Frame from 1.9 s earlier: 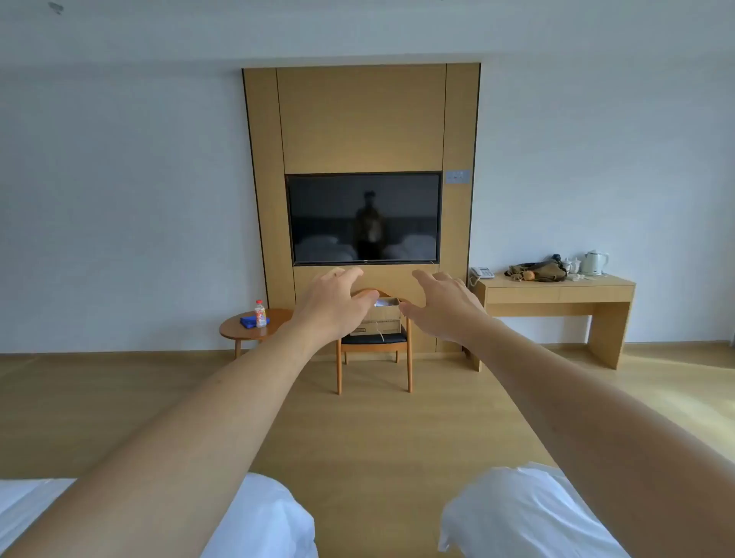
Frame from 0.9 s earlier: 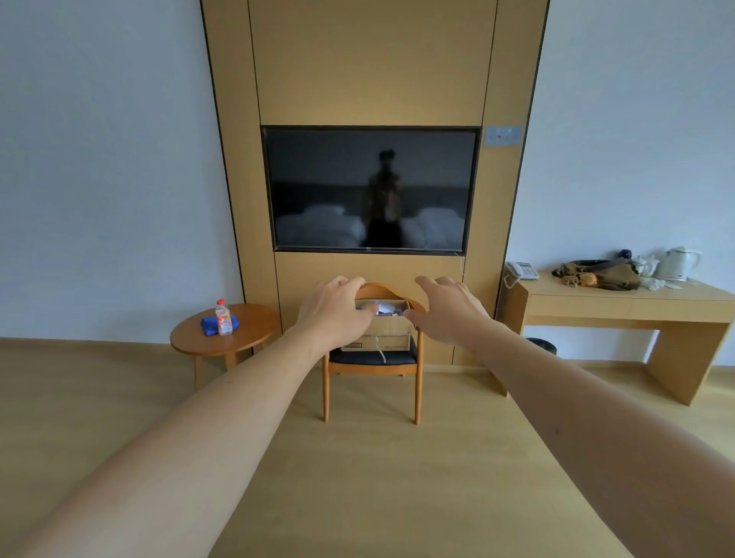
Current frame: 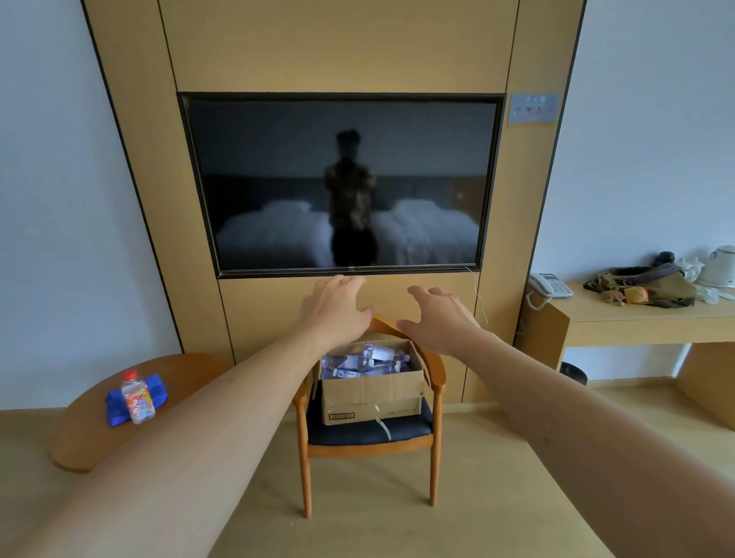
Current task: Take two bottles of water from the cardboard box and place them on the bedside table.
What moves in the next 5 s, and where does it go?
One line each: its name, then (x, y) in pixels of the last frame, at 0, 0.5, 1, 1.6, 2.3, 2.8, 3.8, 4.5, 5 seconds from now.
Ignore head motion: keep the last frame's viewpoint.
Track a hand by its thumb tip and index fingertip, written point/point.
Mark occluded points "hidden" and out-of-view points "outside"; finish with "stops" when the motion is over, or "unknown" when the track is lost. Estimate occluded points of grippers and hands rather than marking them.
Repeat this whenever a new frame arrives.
clear water bottle with white cap: (342, 364) (342, 364) (342, 364) (342, 364) (348, 363) (351, 370) (365, 269) (438, 251) (586, 340)
clear water bottle with white cap: (385, 353) (385, 353) (385, 353) (385, 353) (384, 353) (385, 356) (389, 281) (468, 273) (653, 425)
left hand: (376, 305)/(364, 275) (378, 256)/(371, 240) (370, 258)/(364, 247) (358, 313)/(354, 309) (355, 363)/(354, 356) (348, 370)/(352, 361) (375, 261)/(373, 269) (453, 252)/(457, 253) (616, 358)/(631, 354)
right hand: (395, 319)/(409, 288) (393, 265)/(403, 243) (387, 268)/(393, 254) (369, 314)/(376, 308) (379, 356)/(373, 348) (383, 356)/(375, 349) (380, 262)/(385, 270) (457, 241)/(473, 253) (655, 352)/(680, 382)

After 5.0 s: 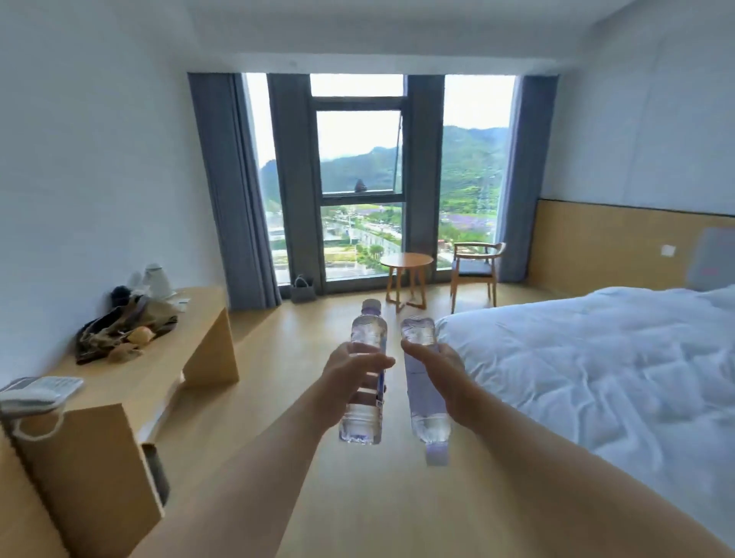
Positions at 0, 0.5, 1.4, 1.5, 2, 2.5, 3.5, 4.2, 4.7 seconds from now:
clear water bottle with white cap: (365, 374) (705, 379) outside outside outside outside outside outside outside
clear water bottle with white cap: (426, 387) outside outside outside outside outside outside outside outside
left hand: (395, 364)/(381, 355) outside/(731, 373) outside outside outside outside outside outside outside
right hand: (401, 338)/(412, 346) outside outside outside outside outside outside outside outside

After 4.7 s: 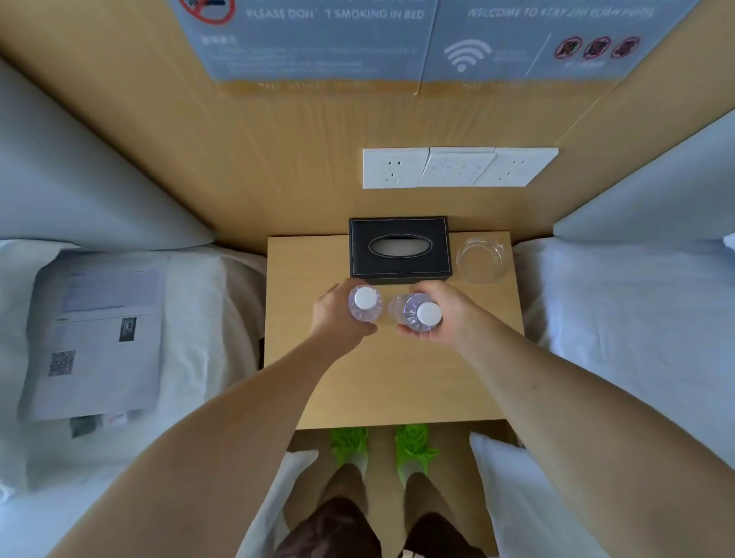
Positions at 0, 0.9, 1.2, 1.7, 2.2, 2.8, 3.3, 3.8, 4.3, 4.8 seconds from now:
clear water bottle with white cap: (365, 304) (369, 284) (369, 284) (370, 293) (370, 293) hidden hidden hidden hidden hidden
clear water bottle with white cap: (416, 312) (402, 287) (405, 285) (403, 293) (403, 293) hidden hidden hidden hidden hidden
left hand: (376, 329)/(366, 288) (371, 306)/(369, 265) (370, 305)/(371, 267) (348, 245)/(326, 171) unknown
right hand: (408, 294)/(408, 299) (415, 295)/(404, 259) (406, 297)/(402, 268) (377, 242)/(384, 172) outside unknown

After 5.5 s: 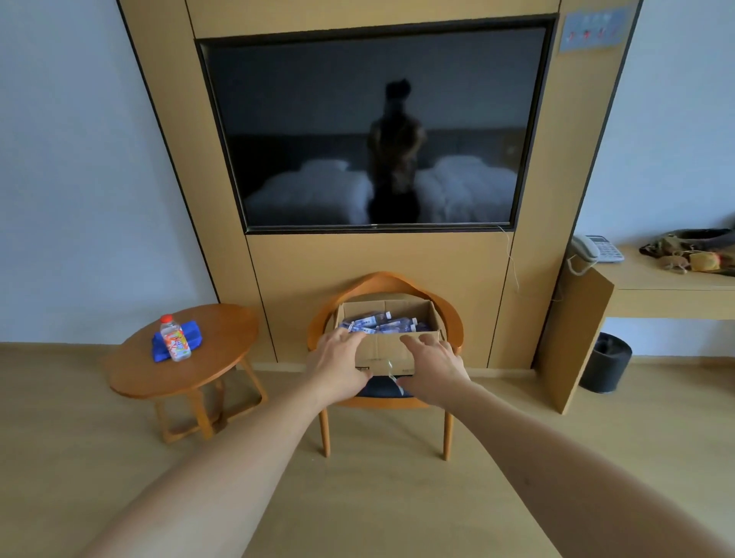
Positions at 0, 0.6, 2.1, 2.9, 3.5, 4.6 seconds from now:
clear water bottle with white cap: hidden hidden (363, 337) (368, 307) (390, 248) outside
clear water bottle with white cap: hidden (382, 301) (395, 329) (396, 304) (415, 259) outside
left hand: (372, 372)/(368, 334) (366, 312)/(365, 296) (362, 338)/(370, 333) (363, 313)/(366, 304) (397, 242)/(394, 244) outside
right hand: (398, 380)/(401, 336) (379, 324)/(383, 303) (388, 338)/(381, 331) (393, 309)/(400, 307) (405, 253)/(421, 250) outside

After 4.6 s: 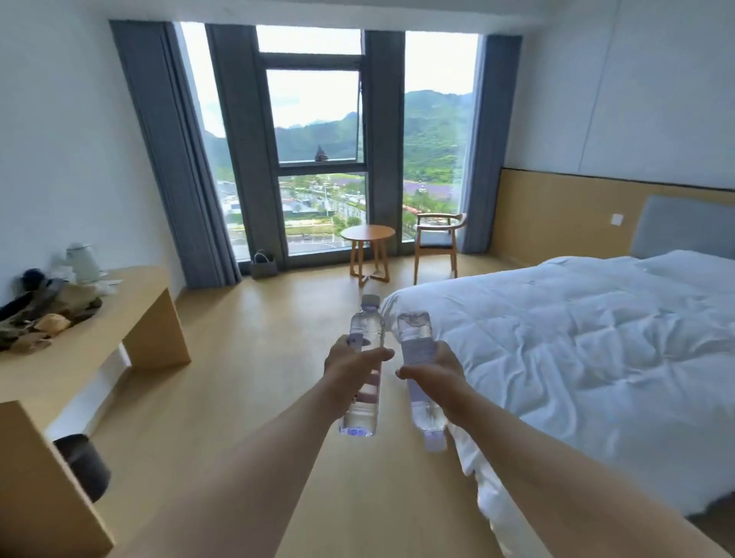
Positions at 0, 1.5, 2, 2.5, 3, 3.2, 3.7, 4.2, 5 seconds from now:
clear water bottle with white cap: (363, 368) outside outside outside outside outside outside outside outside
clear water bottle with white cap: (423, 377) outside outside outside outside outside outside outside outside
left hand: (394, 354)/(375, 347) outside outside outside outside outside outside outside outside
right hand: (397, 370)/(416, 352) outside outside outside outside outside outside outside outside

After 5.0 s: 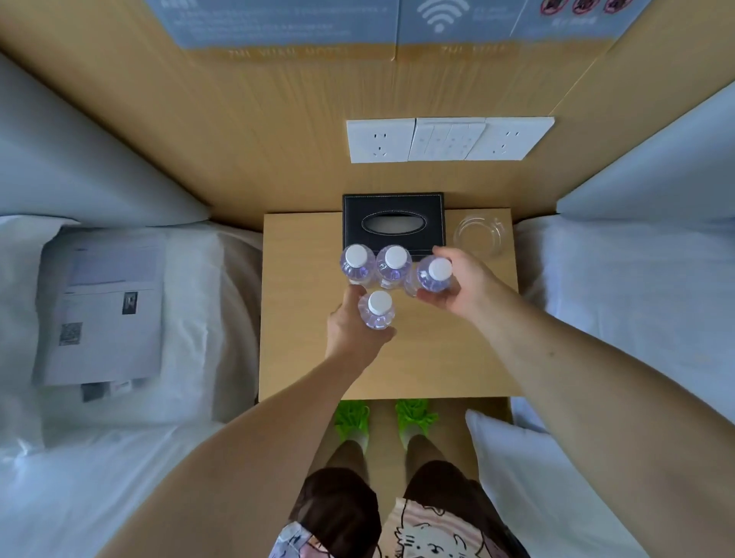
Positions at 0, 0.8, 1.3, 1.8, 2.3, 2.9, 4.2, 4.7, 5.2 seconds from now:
clear water bottle with white cap: (430, 276) (412, 305) (416, 306) (428, 266) (429, 266) (430, 279) hidden hidden hidden
left hand: (393, 332)/(372, 298) (400, 329)/(366, 300) (401, 330)/(367, 304) (383, 322)/(381, 302) (372, 313)/(383, 296) (373, 266)/(367, 227) unknown
right hand: (429, 252)/(427, 261) (431, 311)/(414, 263) (406, 329)/(409, 287) (421, 267)/(426, 237) (428, 272)/(426, 243) (447, 264)/(434, 211) unknown

